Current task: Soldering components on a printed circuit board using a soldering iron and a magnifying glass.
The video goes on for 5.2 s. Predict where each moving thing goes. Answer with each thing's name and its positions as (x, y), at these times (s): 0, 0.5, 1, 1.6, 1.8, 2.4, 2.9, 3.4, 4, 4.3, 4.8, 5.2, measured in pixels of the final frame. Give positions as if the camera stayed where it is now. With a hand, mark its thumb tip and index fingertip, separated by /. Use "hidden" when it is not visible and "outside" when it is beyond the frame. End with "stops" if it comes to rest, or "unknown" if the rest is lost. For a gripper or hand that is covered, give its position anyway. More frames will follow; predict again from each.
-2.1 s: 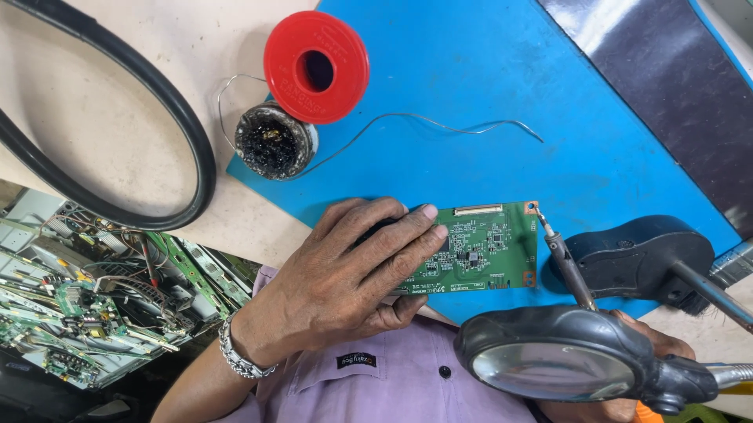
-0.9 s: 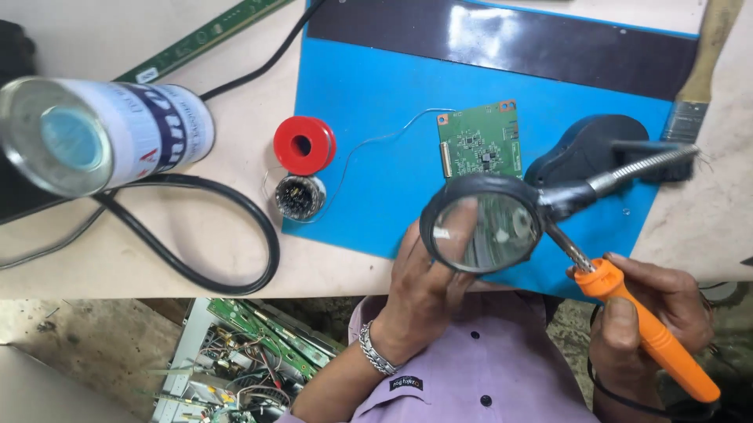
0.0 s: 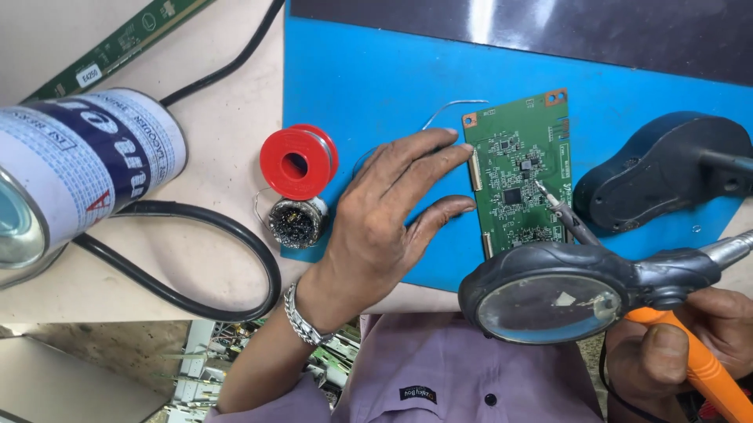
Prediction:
green rectangular circuit board: (524, 188) (524, 188) (530, 203) (534, 200) (532, 200) (522, 200) (520, 202) (523, 201) (524, 203) (528, 208) (527, 203) (527, 202)
orange-handled soldering iron: (645, 313) (639, 319) (614, 298) (604, 297) (608, 296) (617, 318) (613, 321) (613, 320) (612, 314) (604, 309) (612, 313) (623, 326)
left hand: (468, 200)/(461, 151) (486, 213)/(481, 135) (486, 220)/(479, 172) stops
right hand: (670, 324)/(680, 297) (648, 318)/(636, 292) (629, 322)/(598, 287) (625, 281)/(569, 287) (637, 284)/(576, 285) (632, 292)/(578, 299) (630, 292)/(576, 297) (628, 292)/(578, 295) (623, 291)/(573, 299) (624, 289)/(577, 297) (629, 290)/(578, 295) (634, 298)/(585, 302)

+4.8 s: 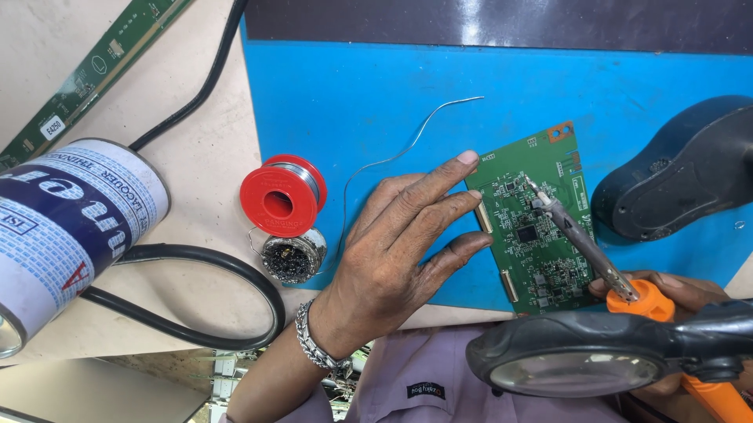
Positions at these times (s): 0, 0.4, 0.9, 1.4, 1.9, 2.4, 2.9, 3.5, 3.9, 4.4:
green rectangular circuit board: (534, 223) (535, 222) (531, 223) (520, 229) (525, 224) (528, 224) (528, 224) (518, 229) stops
orange-handled soldering iron: (639, 302) (651, 313) (648, 306) (653, 302) (651, 322) (642, 325) (642, 329) (675, 299) (695, 294) (699, 287)
left hand: (490, 237)/(478, 198) (490, 238)/(478, 199) (457, 230)/(483, 223) (444, 237)/(474, 227) (451, 234)/(478, 216) (457, 232)/(481, 213) (452, 236)/(481, 218) (443, 236)/(469, 220) stops
right hand: (657, 277)/(601, 284) (663, 284)/(609, 288) (663, 284)/(606, 290) (677, 279)/(635, 268) (664, 310)/(628, 303) (639, 357)/(616, 301) (657, 369)/(629, 310) (707, 327)/(670, 271) (715, 306)/(680, 265) (717, 303)/(692, 257)

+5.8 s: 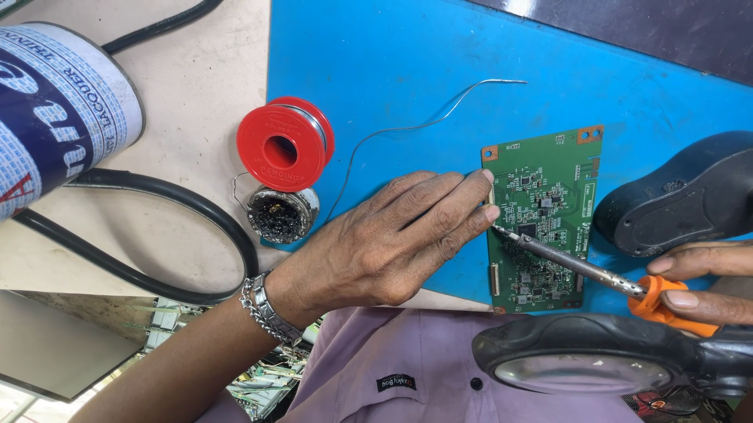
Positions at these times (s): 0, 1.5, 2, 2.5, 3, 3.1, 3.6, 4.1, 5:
green rectangular circuit board: (540, 221) (538, 223) (542, 231) (545, 229) (539, 227) (540, 226) (537, 221) (525, 227) (478, 270)
orange-handled soldering iron: (659, 298) (715, 338) (700, 336) (663, 300) (632, 293) (632, 293) (635, 301) (622, 299) (656, 274)
left hand: (458, 221)/(489, 202) (444, 232)/(481, 203) (461, 229)/(496, 215) (479, 218)/(490, 202) (454, 228)/(486, 209) (451, 228)/(486, 209) (447, 235)/(486, 204) (456, 254)/(479, 208) (448, 313)/(456, 253)
right hand: (680, 307)/(651, 261) outside/(705, 310) (689, 355)/(705, 319) (682, 339)/(685, 289) (639, 340)/(681, 291) (640, 338)/(686, 291) (638, 361)/(666, 281) (611, 336)/(640, 299) (671, 335)/(655, 222)

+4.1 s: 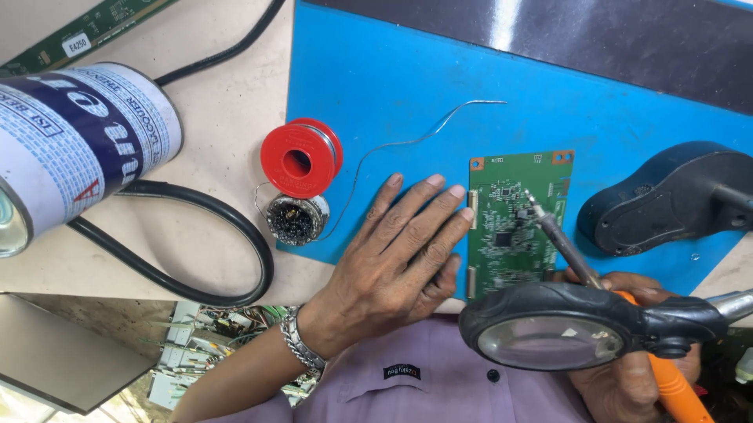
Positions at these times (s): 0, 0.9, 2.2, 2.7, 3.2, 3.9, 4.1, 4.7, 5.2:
green rectangular circuit board: (515, 230) (474, 270) (479, 269) (470, 264) (471, 258) (477, 260) (494, 248) (525, 226) (523, 225)
orange-handled soldering iron: (615, 303) (642, 277) (677, 316) (686, 302) (674, 307) (617, 286) (585, 271) (560, 251) (564, 264)
left hand: (455, 255)/(474, 214) (449, 311)/(454, 253) (458, 326)/(455, 256) (440, 289)/(448, 234) (438, 261)/(454, 222) (451, 288)/(456, 237) (463, 302)/(463, 248) (452, 251)/(476, 234) (466, 242)/(497, 230)
right hand: (605, 338)/(634, 304) (655, 331)/(643, 231) (683, 342)/(721, 250) (697, 342)/outside (684, 336)/(668, 245) (651, 342)/(709, 280) (612, 336)/(630, 262) (562, 291)/(586, 224) (552, 315)/(584, 246)

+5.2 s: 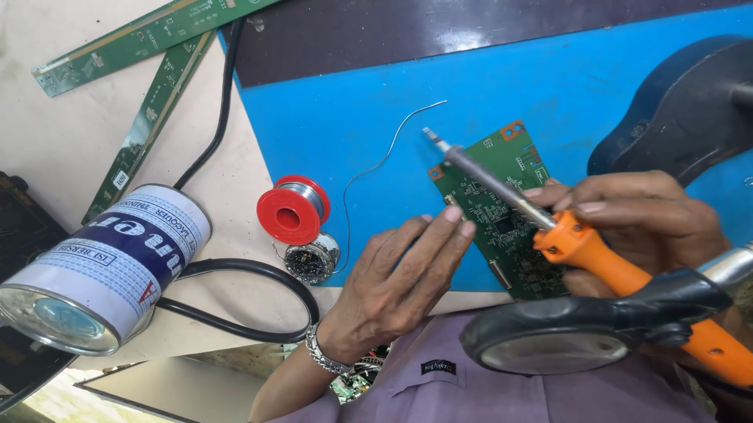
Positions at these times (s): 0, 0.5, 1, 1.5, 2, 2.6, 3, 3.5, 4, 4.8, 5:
green rectangular circuit board: (504, 214) (539, 212) (529, 211) (527, 215) (528, 213) (529, 216) (521, 218) (520, 217) (523, 217) stops
orange-handled soldering iron: (567, 239) (608, 265) (593, 260) (594, 262) (591, 268) (691, 276) (748, 268) outside outside outside outside
left hand: (450, 247)/(466, 232) (522, 261)/(512, 229) (462, 256)/(475, 241) (461, 261)/(474, 238) (456, 264)/(474, 239) (455, 262)/(473, 234) (444, 270)/(471, 233) (443, 273)/(472, 231) (445, 269)/(474, 233) (450, 263)/(468, 235) (450, 262)/(468, 235)
right hand: (575, 294)/(575, 218) (625, 324)/(636, 235) (643, 270)/(605, 230) (655, 288)/(609, 236) (630, 319)/(607, 243) (720, 307)/(693, 241) outside/(709, 239) outside/(717, 236) outside/(727, 220) outside outside

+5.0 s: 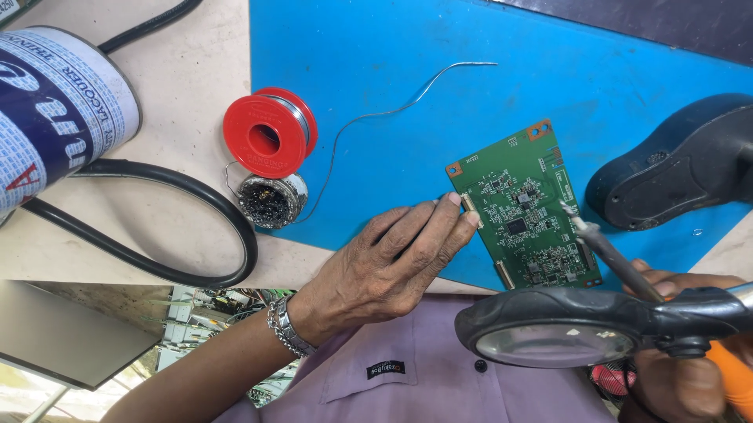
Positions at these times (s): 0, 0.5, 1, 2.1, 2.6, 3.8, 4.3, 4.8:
orange-handled soldering iron: (676, 323) (641, 305) (612, 288) (621, 285) (636, 303) (612, 326) (610, 322) (610, 319)
thin silver solder wire: (345, 127) (345, 127) (345, 127) (345, 127) (345, 127) (301, 234) (308, 236) (307, 237)
left hand: (439, 243)/(470, 218) (436, 242)/(470, 217) (438, 243)/(470, 218) (434, 243)/(471, 221) (395, 260)/(405, 220) (431, 210)/(440, 203) (432, 222)/(443, 213) (429, 218)/(443, 215)
right hand: (722, 330)/(671, 290) (646, 337)/(685, 299) (623, 334)/(655, 280) (624, 316)/(658, 283) (636, 319)/(649, 262) (643, 331)/(664, 292) (637, 324)/(614, 300) (621, 317)/(585, 298)

